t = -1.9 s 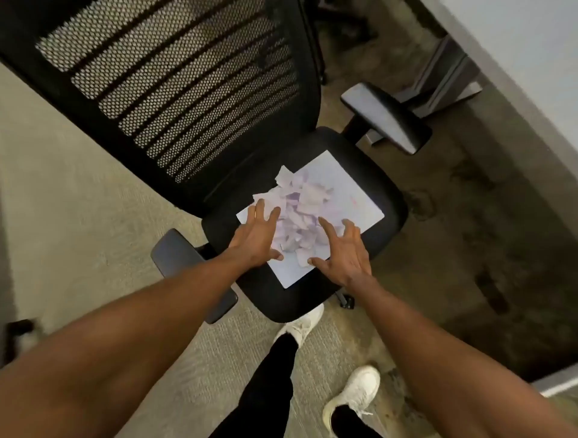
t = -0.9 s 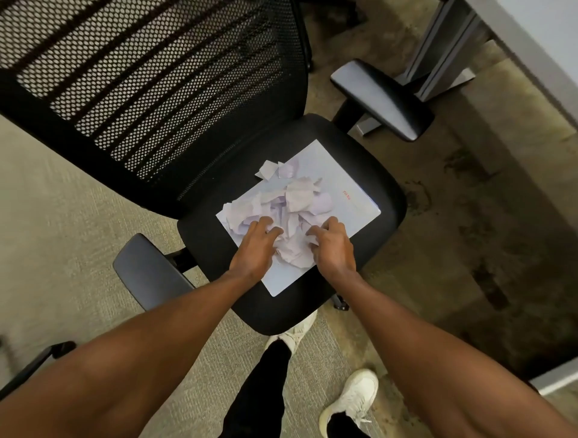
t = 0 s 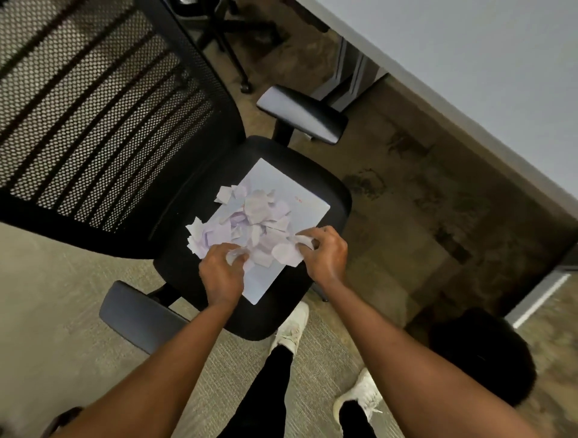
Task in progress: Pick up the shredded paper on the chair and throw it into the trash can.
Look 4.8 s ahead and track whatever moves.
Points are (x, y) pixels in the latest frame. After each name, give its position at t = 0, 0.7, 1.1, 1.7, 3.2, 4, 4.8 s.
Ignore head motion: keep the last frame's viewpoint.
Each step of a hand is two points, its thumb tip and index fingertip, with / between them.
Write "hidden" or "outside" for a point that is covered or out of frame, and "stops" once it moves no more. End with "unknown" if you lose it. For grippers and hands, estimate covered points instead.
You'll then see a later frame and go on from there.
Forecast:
handful of paper scraps: (237, 255) (428, 319) (502, 363) (507, 375) hidden hidden hidden
handful of paper scraps: (294, 247) (483, 350) (534, 402) (532, 392) hidden hidden hidden
handful of paper scraps: hidden hidden hidden hidden hidden (256, 240) (263, 254)
handful of paper scraps: hidden hidden hidden hidden hidden (266, 218) (277, 227)
left hand: (245, 257)/(241, 252) (431, 318)/(427, 311) (508, 361)/(501, 355) (523, 375)/(499, 356) (295, 249)/(289, 248) (270, 248)/(263, 228) (262, 253)/(260, 252)
right hand: (301, 246)/(299, 235) (490, 355)/(496, 350) (544, 410)/(547, 411) (525, 388)/(536, 395) (335, 254)/(341, 230) (280, 237)/(253, 216) (280, 237)/(275, 228)

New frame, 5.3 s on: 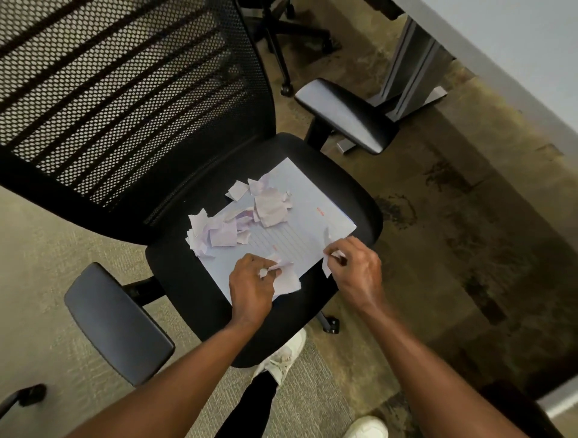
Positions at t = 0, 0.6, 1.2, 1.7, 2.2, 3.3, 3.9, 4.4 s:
handful of paper scraps: (281, 276) (454, 379) outside outside hidden hidden hidden hidden
handful of paper scraps: (332, 256) (493, 432) outside hidden hidden hidden hidden hidden
handful of paper scraps: (215, 232) (215, 232) (215, 232) (215, 232) (215, 232) (215, 232) (224, 221) (245, 236)
handful of paper scraps: (271, 207) (271, 207) (271, 207) (271, 207) (271, 207) (271, 207) (258, 213) (271, 221)
left hand: (275, 271)/(274, 268) (445, 372)/(439, 363) outside outside outside (257, 237)/(202, 207) (247, 236)/(233, 215) (238, 244)/(239, 231)
right hand: (334, 257)/(328, 253) (490, 436)/(489, 431) outside outside outside (272, 238)/(280, 197) (256, 223)/(253, 195) (271, 223)/(269, 208)

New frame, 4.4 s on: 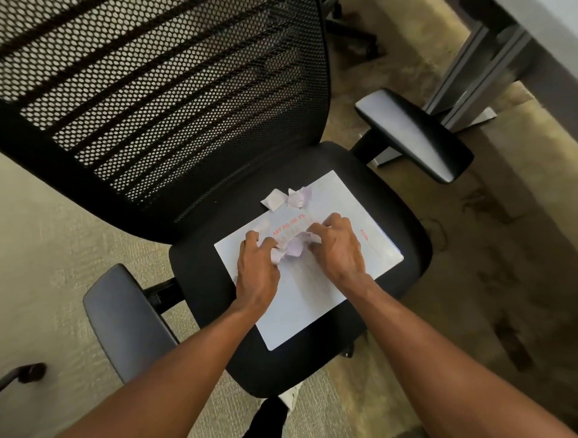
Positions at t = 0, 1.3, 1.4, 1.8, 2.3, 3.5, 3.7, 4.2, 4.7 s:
handful of paper scraps: (278, 251) (492, 405) outside outside outside hidden hidden hidden hidden
handful of paper scraps: (309, 239) outside outside outside outside hidden hidden hidden hidden
small bunch of paper scraps: hidden (273, 295) (273, 295) (273, 295) (273, 295) (273, 295) (273, 295) (267, 277) (261, 261)
small bunch of paper scraps: hidden (344, 285) (344, 285) (344, 285) (344, 285) (344, 285) (344, 285) (344, 285) (324, 268)
left hand: (271, 260)/(273, 245) (497, 432)/(520, 423) outside outside outside outside (438, 386)/(432, 392) (290, 290)/(260, 262) (263, 261)/(263, 258)
right hand: (310, 242)/(309, 225) outside outside outside outside outside (486, 398)/(501, 385) (355, 307)/(364, 274) (330, 277)/(324, 261)

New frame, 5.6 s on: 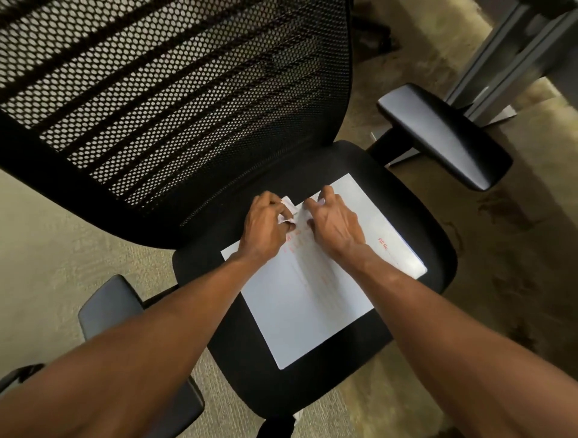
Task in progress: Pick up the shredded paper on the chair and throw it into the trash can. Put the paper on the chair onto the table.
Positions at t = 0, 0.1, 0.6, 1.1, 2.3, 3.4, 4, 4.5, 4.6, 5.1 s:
white paper file with red print: (321, 269) (321, 269) (321, 269) (321, 269) (321, 269) (321, 269) (321, 271) (325, 284) (333, 288) (452, 359)
small bunch of paper scraps: (287, 211) (287, 209) (341, 251) (517, 399) outside hidden hidden hidden hidden hidden
small bunch of paper scraps: (309, 206) (312, 208) (373, 261) outside outside hidden hidden hidden hidden hidden
left hand: (291, 225)/(288, 220) (290, 221)/(285, 217) (349, 249)/(346, 243) (515, 413)/(514, 401) outside (429, 324)/(417, 325) (311, 244)/(281, 207) (292, 244)/(282, 238) (294, 246)/(287, 237) (367, 255)/(379, 247)
right hand: (307, 224)/(307, 200) (310, 222)/(311, 203) (368, 261)/(370, 250) (526, 432)/(536, 431) outside (431, 386)/(441, 376) (353, 307)/(378, 304) (380, 335)/(402, 318) (392, 348)/(417, 328) outside

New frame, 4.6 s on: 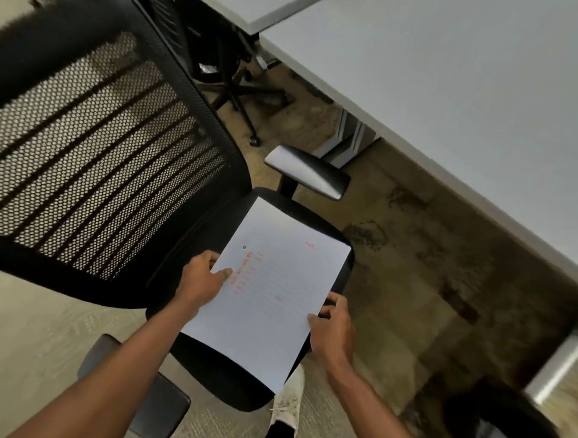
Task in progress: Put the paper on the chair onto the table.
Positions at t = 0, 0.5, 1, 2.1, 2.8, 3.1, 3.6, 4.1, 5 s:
white paper file with red print: (268, 291) (313, 298) (403, 290) outside outside outside outside outside outside
left hand: (231, 270)/(224, 265) (249, 256)/(248, 249) (333, 236)/(338, 211) outside outside outside outside outside outside
right hand: (313, 316)/(324, 297) (374, 330)/(397, 306) (501, 333)/(555, 300) outside outside outside outside outside outside

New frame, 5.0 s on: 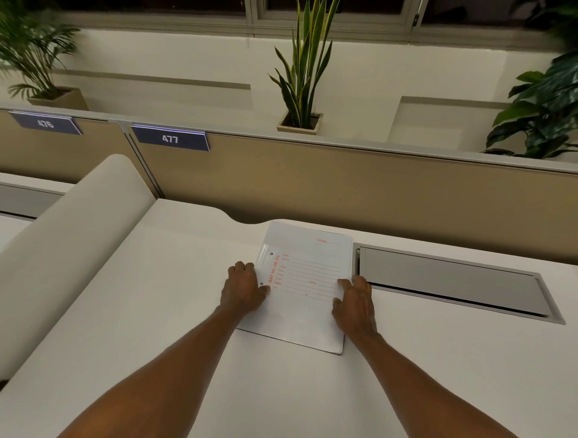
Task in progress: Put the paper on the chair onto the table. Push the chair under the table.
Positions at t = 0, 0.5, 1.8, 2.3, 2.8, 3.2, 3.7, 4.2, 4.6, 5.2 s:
left hand: (269, 286)/(252, 270) (278, 337)/(269, 337) outside unknown
right hand: (339, 299)/(343, 280) (346, 357)/(346, 331) outside unknown

